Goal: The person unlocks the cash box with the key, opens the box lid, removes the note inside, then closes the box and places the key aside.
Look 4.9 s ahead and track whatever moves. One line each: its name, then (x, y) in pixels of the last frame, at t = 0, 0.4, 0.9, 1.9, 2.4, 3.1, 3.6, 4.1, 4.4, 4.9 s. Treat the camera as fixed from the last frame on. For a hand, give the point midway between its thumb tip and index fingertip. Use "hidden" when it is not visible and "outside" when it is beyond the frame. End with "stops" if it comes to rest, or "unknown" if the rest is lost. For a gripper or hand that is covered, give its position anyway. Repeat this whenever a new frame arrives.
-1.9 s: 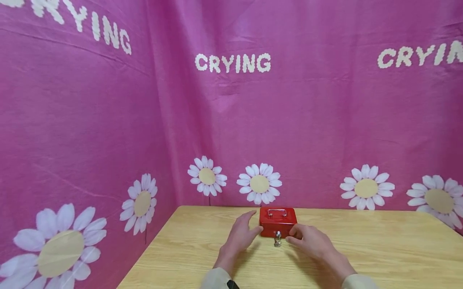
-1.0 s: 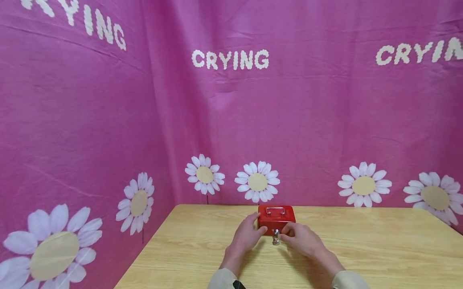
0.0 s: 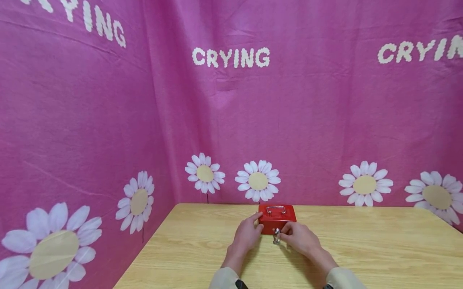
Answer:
right hand: (281, 232) (279, 233) (278, 234) (280, 235) (280, 236) (280, 236) (281, 234) (281, 233) (284, 228) (289, 219)

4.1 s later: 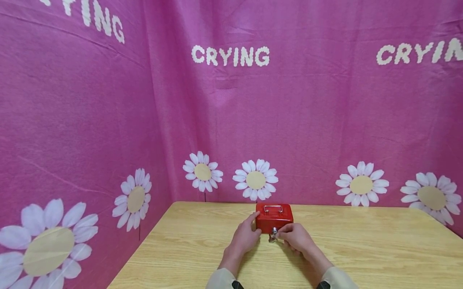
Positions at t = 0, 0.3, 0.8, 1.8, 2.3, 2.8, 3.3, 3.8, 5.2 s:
left hand: (261, 216) (260, 216) (259, 214) (259, 215) (259, 215) (259, 216) (259, 218) (259, 217) (259, 206)
right hand: (278, 232) (281, 227) (286, 218) (293, 217) (291, 218) (291, 220) (292, 222) (292, 221) (290, 209)

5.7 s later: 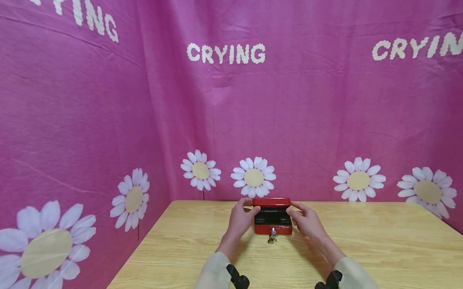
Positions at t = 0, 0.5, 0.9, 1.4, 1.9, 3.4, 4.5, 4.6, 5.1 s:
left hand: (258, 201) (259, 200) (259, 201) (260, 202) (261, 201) (259, 210) (260, 216) stops
right hand: (288, 202) (288, 200) (288, 201) (287, 202) (284, 207) (286, 210) (277, 209) stops

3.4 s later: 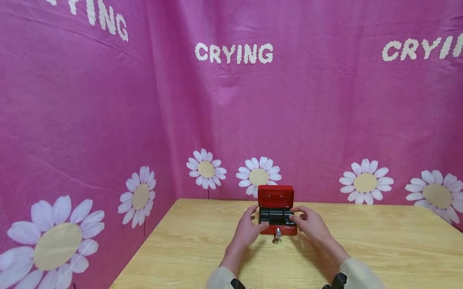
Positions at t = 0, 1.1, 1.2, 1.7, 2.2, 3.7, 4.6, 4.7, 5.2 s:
black plastic coin tray: (277, 217) (277, 217) (277, 217) (277, 217) (275, 216) (276, 217) (276, 215) (276, 213) (281, 208)
right hand: (291, 210) (282, 209) (282, 210) (285, 210) (286, 211) (289, 214) (290, 210) (290, 208) (295, 204)

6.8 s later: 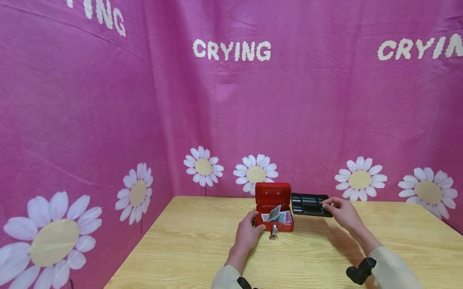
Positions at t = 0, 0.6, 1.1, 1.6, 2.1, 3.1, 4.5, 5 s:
black plastic coin tray: (312, 205) (310, 211) (310, 213) stops
right hand: (322, 203) (322, 208) (321, 209) (321, 209) (311, 207) (295, 210) (279, 213) (279, 213)

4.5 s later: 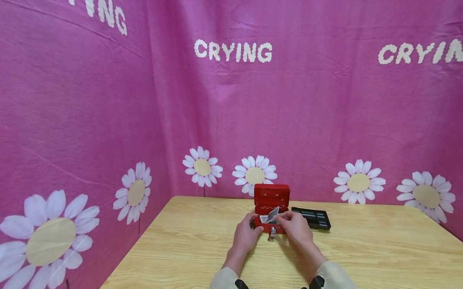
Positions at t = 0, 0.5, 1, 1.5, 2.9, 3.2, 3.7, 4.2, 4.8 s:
folded grey-green banknote: (273, 215) (273, 215) (273, 213) (278, 212) (302, 216) (303, 223) (303, 227) (303, 229) (306, 233)
right hand: (278, 215) (278, 215) (279, 213) (283, 210) (311, 214) (312, 220) (313, 223) stops

